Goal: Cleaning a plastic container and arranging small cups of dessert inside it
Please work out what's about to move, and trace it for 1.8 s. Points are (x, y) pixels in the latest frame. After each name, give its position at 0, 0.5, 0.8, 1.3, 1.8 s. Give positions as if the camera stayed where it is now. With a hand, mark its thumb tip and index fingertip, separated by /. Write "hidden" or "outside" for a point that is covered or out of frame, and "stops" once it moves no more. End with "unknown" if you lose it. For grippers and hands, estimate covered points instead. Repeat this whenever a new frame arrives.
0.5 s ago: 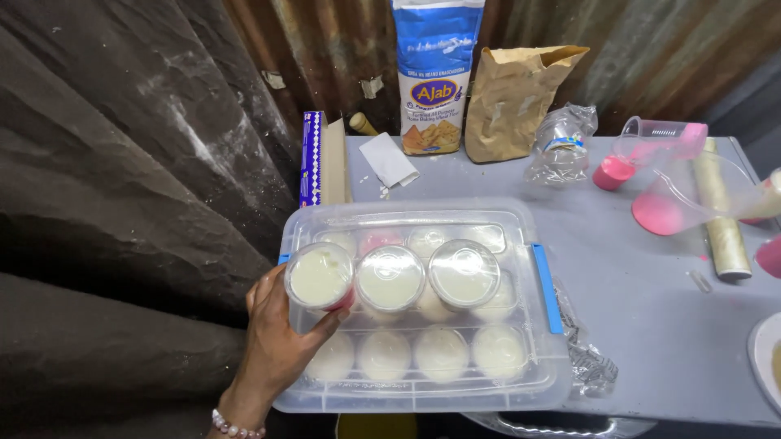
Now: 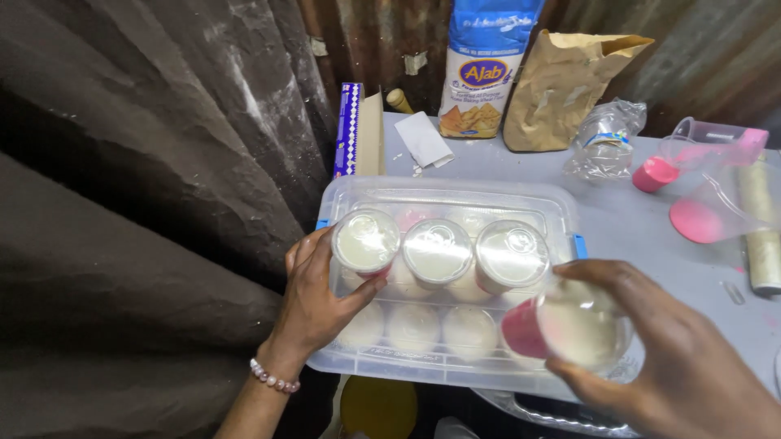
lidded cup of pink and white dessert: (569, 327) (382, 320) (371, 309) (380, 312) (380, 312)
left hand: (383, 282)/(350, 226) (333, 283)/(329, 220) (332, 280)/(335, 223) (334, 275)/(342, 227) (346, 267)/(349, 227)
right hand: (556, 368)/(560, 273) (366, 358)/(344, 283) (353, 347)/(335, 274) (613, 254)/(658, 205) outside

